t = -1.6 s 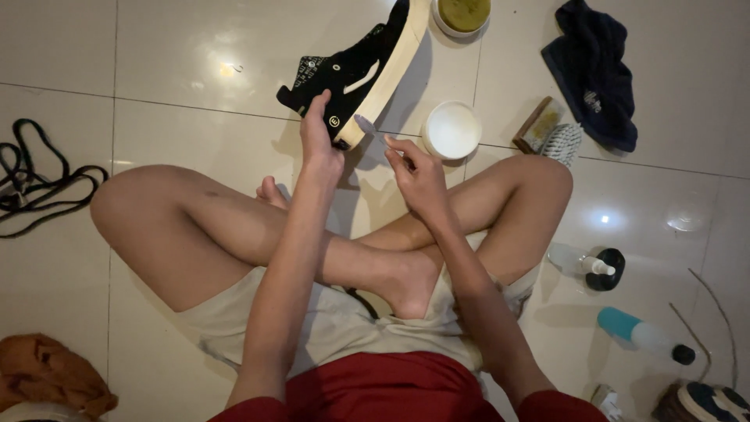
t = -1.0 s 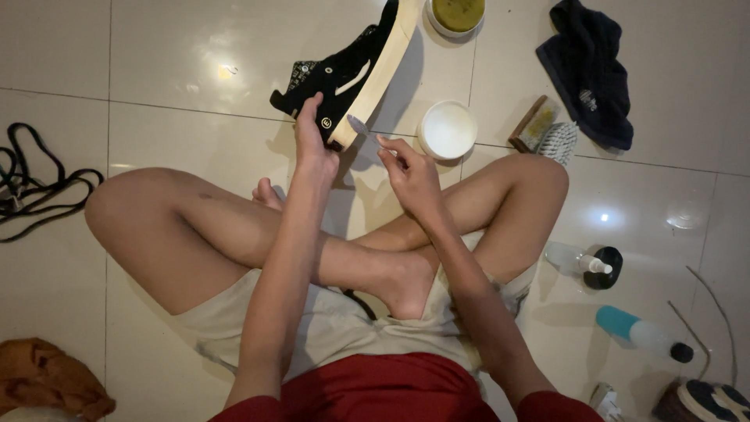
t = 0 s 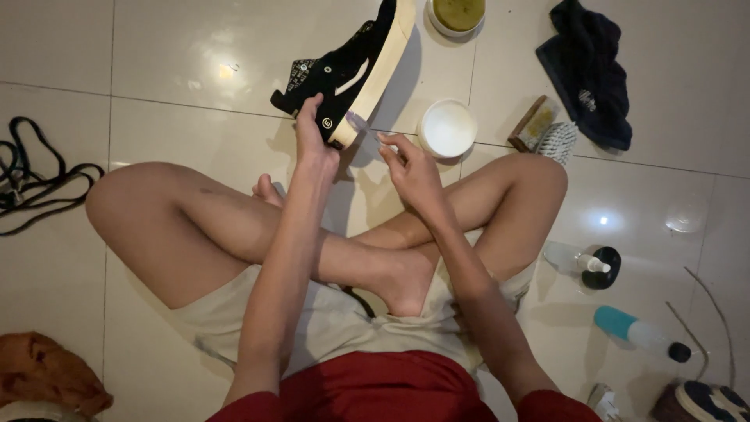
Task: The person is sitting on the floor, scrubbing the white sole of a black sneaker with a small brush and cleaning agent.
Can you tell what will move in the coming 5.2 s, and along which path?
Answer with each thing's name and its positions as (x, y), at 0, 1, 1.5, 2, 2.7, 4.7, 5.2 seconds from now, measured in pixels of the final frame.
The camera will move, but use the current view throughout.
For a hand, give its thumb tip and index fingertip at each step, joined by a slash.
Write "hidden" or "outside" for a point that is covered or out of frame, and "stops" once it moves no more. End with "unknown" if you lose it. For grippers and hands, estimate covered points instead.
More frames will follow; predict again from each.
small purple-headed toothbrush: (379, 136) (383, 142) (390, 138) (377, 145) (382, 139) (372, 151) (370, 149)
right hand: (381, 151)/(376, 143) (391, 161)/(382, 146) (397, 156)/(389, 140) (384, 148)/(382, 147) (385, 144)/(384, 142) (371, 158)/(375, 153) (369, 158)/(374, 151)

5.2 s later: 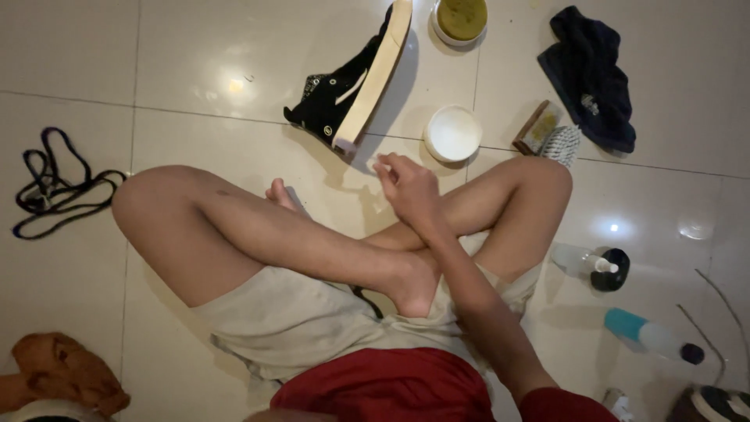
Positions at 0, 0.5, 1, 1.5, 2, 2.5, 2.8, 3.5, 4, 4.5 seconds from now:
small purple-headed toothbrush: (375, 161) (377, 155) (386, 146) (371, 165) (379, 163) (377, 168) (379, 169) (385, 162) (388, 155) (394, 148)
left hand: (298, 314)/(299, 316) outside (302, 133)/(296, 135) (323, 93)/(312, 95) (331, 93)/(312, 90) (332, 95)/(314, 90) (333, 96)/(315, 93) (333, 96)/(315, 96) (335, 104)/(315, 93) (321, 104)/(315, 88)
right hand: (374, 169)/(378, 162) (377, 162)/(381, 158) (387, 154)/(390, 146) (376, 171)/(379, 166) (385, 168)/(388, 165) (381, 175)/(383, 169) (386, 170)/(388, 168) (394, 175)/(387, 164) (399, 167)/(393, 156) (405, 160)/(399, 149)

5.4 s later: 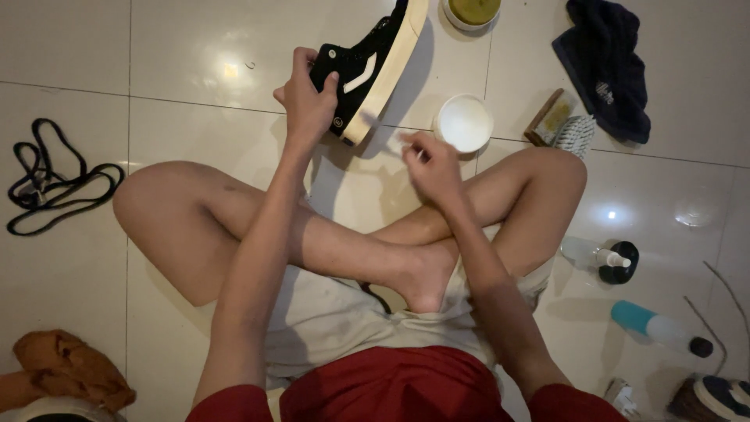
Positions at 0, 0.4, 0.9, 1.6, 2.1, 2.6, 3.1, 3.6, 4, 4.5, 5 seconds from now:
right hand: (410, 153)/(401, 138) (408, 156)/(398, 142) (400, 163)/(392, 149) (402, 157)/(394, 145) (401, 162)/(391, 149) (410, 151)/(402, 135) (403, 159)/(393, 147) (401, 161)/(392, 150) (399, 162)/(389, 152) (401, 161)/(391, 148) (410, 152)/(400, 139)

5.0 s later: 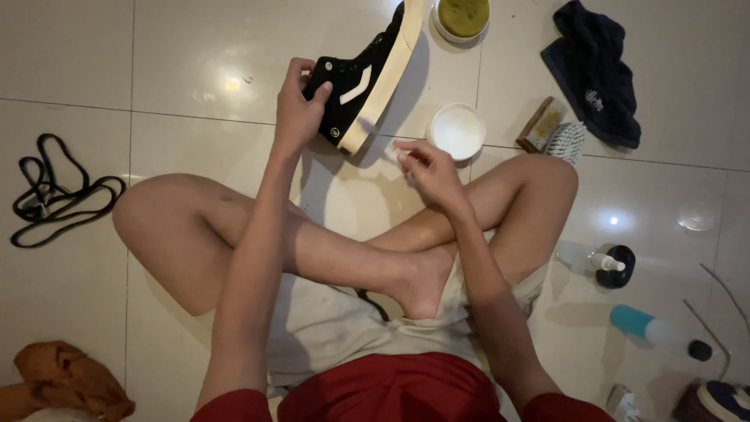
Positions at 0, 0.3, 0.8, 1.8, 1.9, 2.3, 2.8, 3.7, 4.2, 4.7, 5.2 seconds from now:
small purple-headed toothbrush: (394, 148) (388, 157) (396, 143) (387, 156) (393, 147) (397, 146) (389, 149) (382, 159) (397, 141) (382, 155) (402, 136)
right hand: (405, 160)/(395, 147) (398, 169)/(388, 157) (408, 159)/(398, 142) (398, 169)/(388, 154) (402, 159)/(395, 144) (405, 157)/(401, 145) (400, 161)/(396, 151) (392, 171)/(388, 158) (404, 152)/(400, 143) (389, 167)/(387, 157) (406, 144)/(404, 139)

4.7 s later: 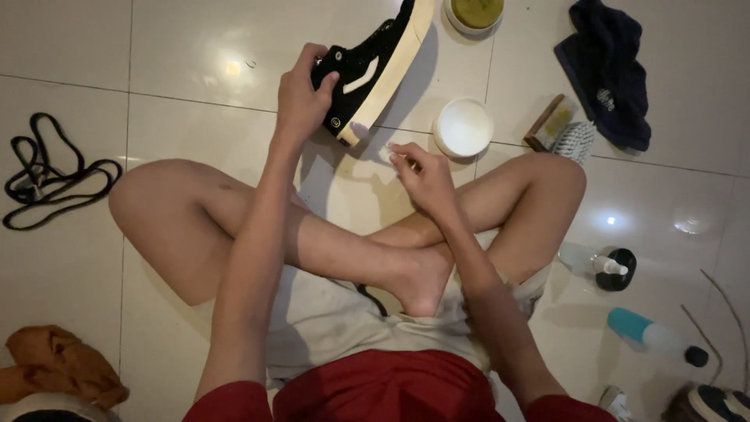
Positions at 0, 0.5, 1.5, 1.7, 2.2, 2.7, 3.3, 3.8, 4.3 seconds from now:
small purple-headed toothbrush: (388, 149) (409, 130) (396, 144) (409, 127) (390, 151) (394, 146) (400, 138) (389, 153) (395, 145)
right hand: (395, 161)/(392, 151) (413, 138)/(411, 132) (403, 156)/(398, 146) (413, 139)/(411, 129) (396, 160)/(393, 152) (400, 155)/(397, 149) (406, 149)/(402, 141) (394, 161)/(389, 154) (400, 154)/(396, 146)

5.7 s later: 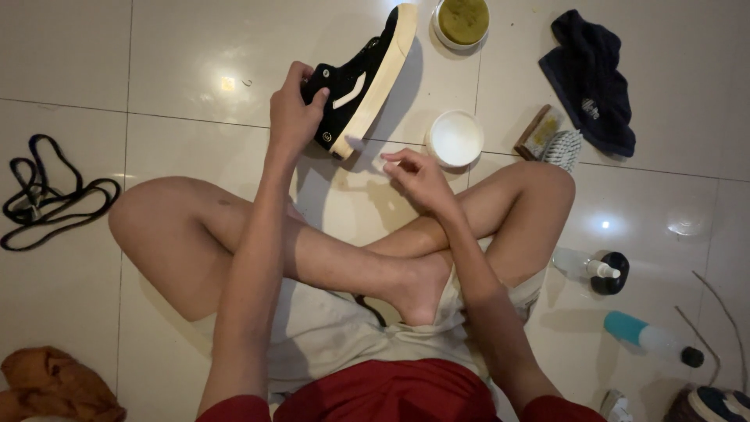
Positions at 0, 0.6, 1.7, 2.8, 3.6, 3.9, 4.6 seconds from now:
small purple-headed toothbrush: (382, 162) (393, 145) (397, 141) (394, 147) (393, 145) (388, 152) (386, 155)
left hand: (321, 95)/(314, 79) (316, 81)/(309, 80) (318, 86)/(316, 72) (319, 89)/(317, 74) (319, 89)/(314, 75) (319, 100)/(305, 73) (319, 127)/(308, 75)
right hand: (388, 169)/(383, 163) (400, 155)/(394, 147) (402, 151)/(397, 143) (401, 157)/(395, 149) (400, 155)/(394, 147) (395, 160)/(394, 156) (393, 163)/(389, 156)

